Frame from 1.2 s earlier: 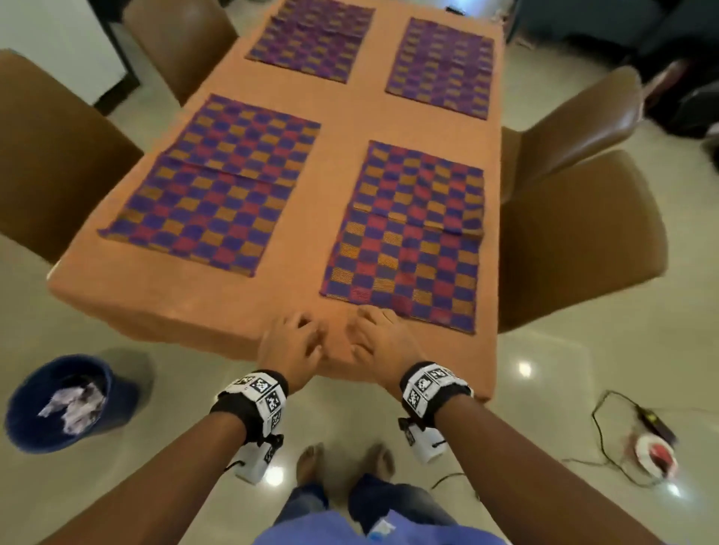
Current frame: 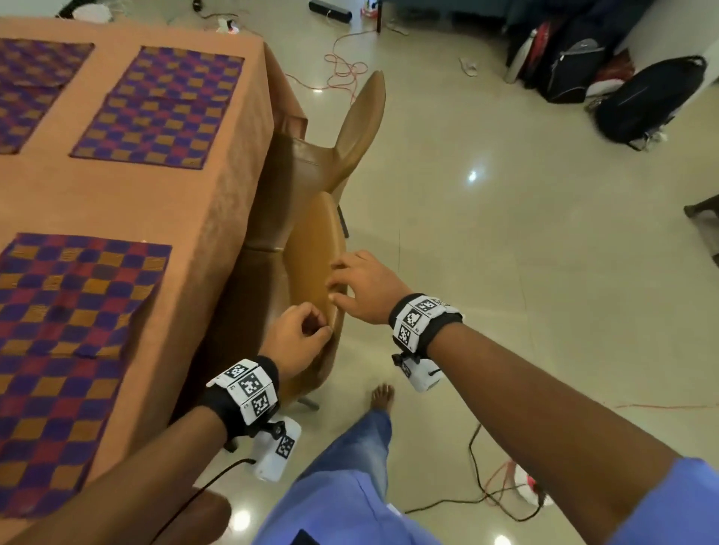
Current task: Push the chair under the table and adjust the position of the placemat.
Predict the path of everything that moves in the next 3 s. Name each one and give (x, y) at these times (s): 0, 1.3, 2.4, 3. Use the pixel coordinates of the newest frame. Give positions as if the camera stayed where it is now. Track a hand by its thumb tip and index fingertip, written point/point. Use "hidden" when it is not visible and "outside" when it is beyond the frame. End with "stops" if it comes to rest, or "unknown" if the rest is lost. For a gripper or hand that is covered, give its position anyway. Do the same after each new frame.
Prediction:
brown plastic chair: (286, 294) (274, 190) stops
purple checkered placemat: (161, 106) (161, 106) (174, 105) (174, 115)
left hand: (328, 331)/(322, 330) (370, 63)/(369, 59) (238, 50)/(223, 65) (221, 57)/(216, 74)
right hand: (331, 295)/(329, 286) (361, 62)/(357, 70) (206, 37)/(190, 45) (190, 49)/(173, 58)

